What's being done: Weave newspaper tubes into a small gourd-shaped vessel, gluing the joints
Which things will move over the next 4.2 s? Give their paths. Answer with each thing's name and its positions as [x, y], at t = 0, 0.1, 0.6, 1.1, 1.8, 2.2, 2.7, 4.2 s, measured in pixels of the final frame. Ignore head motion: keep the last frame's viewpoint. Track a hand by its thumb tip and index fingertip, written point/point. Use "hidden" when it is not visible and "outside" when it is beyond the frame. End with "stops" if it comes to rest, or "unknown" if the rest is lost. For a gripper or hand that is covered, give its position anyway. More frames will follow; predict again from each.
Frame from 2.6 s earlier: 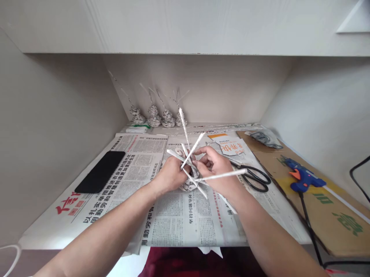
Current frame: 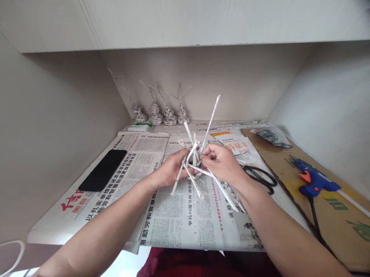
half-woven newspaper gourd with long tube spokes: [194, 163] [194, 163] [195, 166] [197, 166] [194, 169] [194, 173] [193, 174] [190, 169]
left hand: [198, 172]/[199, 153] [198, 171]/[199, 151] [196, 161]/[200, 152] [194, 173]/[203, 150] [191, 163]/[199, 151] [195, 163]/[199, 159] [191, 164]/[194, 160] [188, 156]/[190, 156]
right hand: [202, 158]/[203, 160] [201, 158]/[203, 159] [200, 157]/[204, 159] [204, 155]/[207, 155] [203, 160]/[204, 160] [201, 161]/[201, 163] [200, 164]/[200, 169] [198, 161]/[193, 157]

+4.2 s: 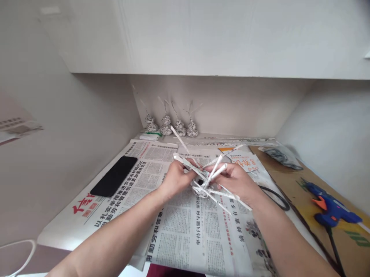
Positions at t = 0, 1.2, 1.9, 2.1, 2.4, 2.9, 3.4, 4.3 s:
half-woven newspaper gourd with long tube spokes: [201, 183] [203, 185] [207, 185] [207, 186] [207, 185] [209, 187] [211, 188] [208, 186]
left hand: [199, 170]/[201, 171] [200, 177]/[203, 175] [205, 179]/[208, 177] [206, 179]/[208, 178] [208, 179]/[209, 177] [208, 177]/[213, 177] [212, 177]/[217, 177] [210, 177]/[212, 175]
right hand: [209, 176]/[204, 172] [206, 175]/[206, 177] [212, 169]/[214, 170] [214, 167]/[214, 170] [212, 174]/[213, 173] [213, 173]/[219, 174] [218, 171]/[223, 172] [213, 173]/[213, 172]

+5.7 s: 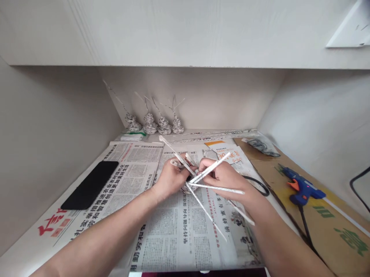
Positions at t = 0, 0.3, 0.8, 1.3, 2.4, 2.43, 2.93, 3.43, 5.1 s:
half-woven newspaper gourd with long tube spokes: [190, 180] [190, 180] [188, 181] [189, 181] [188, 183] [187, 184] [189, 188] [187, 192] [190, 174]
left hand: [196, 168]/[193, 169] [194, 169]/[194, 169] [197, 167]/[195, 167] [193, 169]/[195, 164] [194, 169]/[197, 167] [195, 169]/[197, 168] [192, 173]/[195, 172] [187, 177]/[191, 179] [189, 162]/[189, 164]
right hand: [202, 175]/[201, 178] [199, 172]/[199, 171] [197, 174]/[198, 173] [195, 174]/[199, 174] [196, 167]/[202, 172] [196, 167]/[202, 172] [197, 170]/[194, 173] [194, 175]/[189, 177] [196, 165]/[200, 167]

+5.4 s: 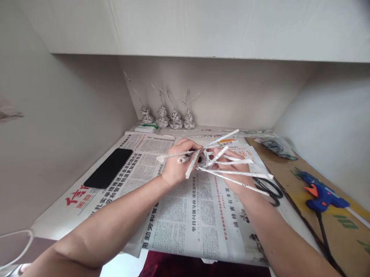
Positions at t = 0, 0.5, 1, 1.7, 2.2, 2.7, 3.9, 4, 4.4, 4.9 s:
half-woven newspaper gourd with long tube spokes: [203, 163] [201, 169] [203, 172] [204, 172] [203, 172] [201, 170] [200, 169] [200, 169] [204, 173] [205, 176]
left hand: [200, 151]/[202, 152] [206, 154]/[207, 155] [205, 157]/[205, 159] [207, 158]/[208, 160] [205, 156]/[204, 159] [201, 153]/[200, 157] [199, 158]/[204, 158] [200, 159]/[204, 158] [205, 159]/[208, 158] [208, 163]/[213, 162]
right hand: [213, 151]/[208, 155] [209, 154]/[215, 157] [209, 156]/[216, 155] [211, 151]/[215, 154] [210, 154]/[216, 157] [205, 155]/[210, 160] [213, 160]/[207, 159] [213, 160]/[207, 159] [210, 156]/[214, 158] [214, 155]/[220, 156]

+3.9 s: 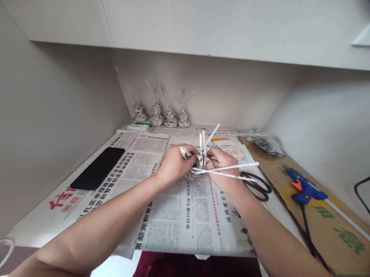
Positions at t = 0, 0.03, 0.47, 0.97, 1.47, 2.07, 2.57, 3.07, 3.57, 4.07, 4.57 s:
half-woven newspaper gourd with long tube spokes: [195, 167] [196, 167] [200, 171] [201, 174] [201, 176] [202, 176] [202, 175] [202, 176] [198, 178] stops
left hand: [195, 157]/[200, 156] [195, 157]/[200, 157] [201, 157]/[204, 156] [204, 161]/[209, 160] [205, 166]/[212, 167] [208, 164]/[209, 162] [207, 163]/[207, 162] [207, 163]/[207, 166] [199, 164]/[201, 166] [201, 162]/[204, 160] [203, 162]/[205, 162]
right hand: [208, 159]/[203, 157] [208, 159]/[203, 157] [206, 154]/[210, 157] [209, 153]/[215, 154] [210, 154]/[213, 153] [210, 171]/[212, 166] [210, 171]/[213, 166] [209, 163]/[210, 161] [210, 163]/[206, 168] [211, 166]/[208, 169] [209, 166]/[208, 169]

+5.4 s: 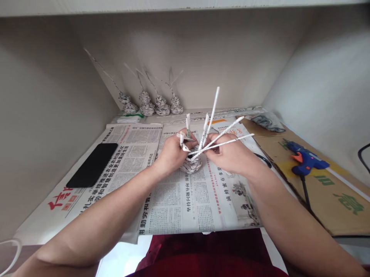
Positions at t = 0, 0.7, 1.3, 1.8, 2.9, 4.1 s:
right hand: [206, 149]/[204, 151] [203, 151]/[205, 152] [205, 137]/[201, 144] [197, 147]/[197, 146] [200, 138]/[206, 136] [200, 156]/[199, 155]

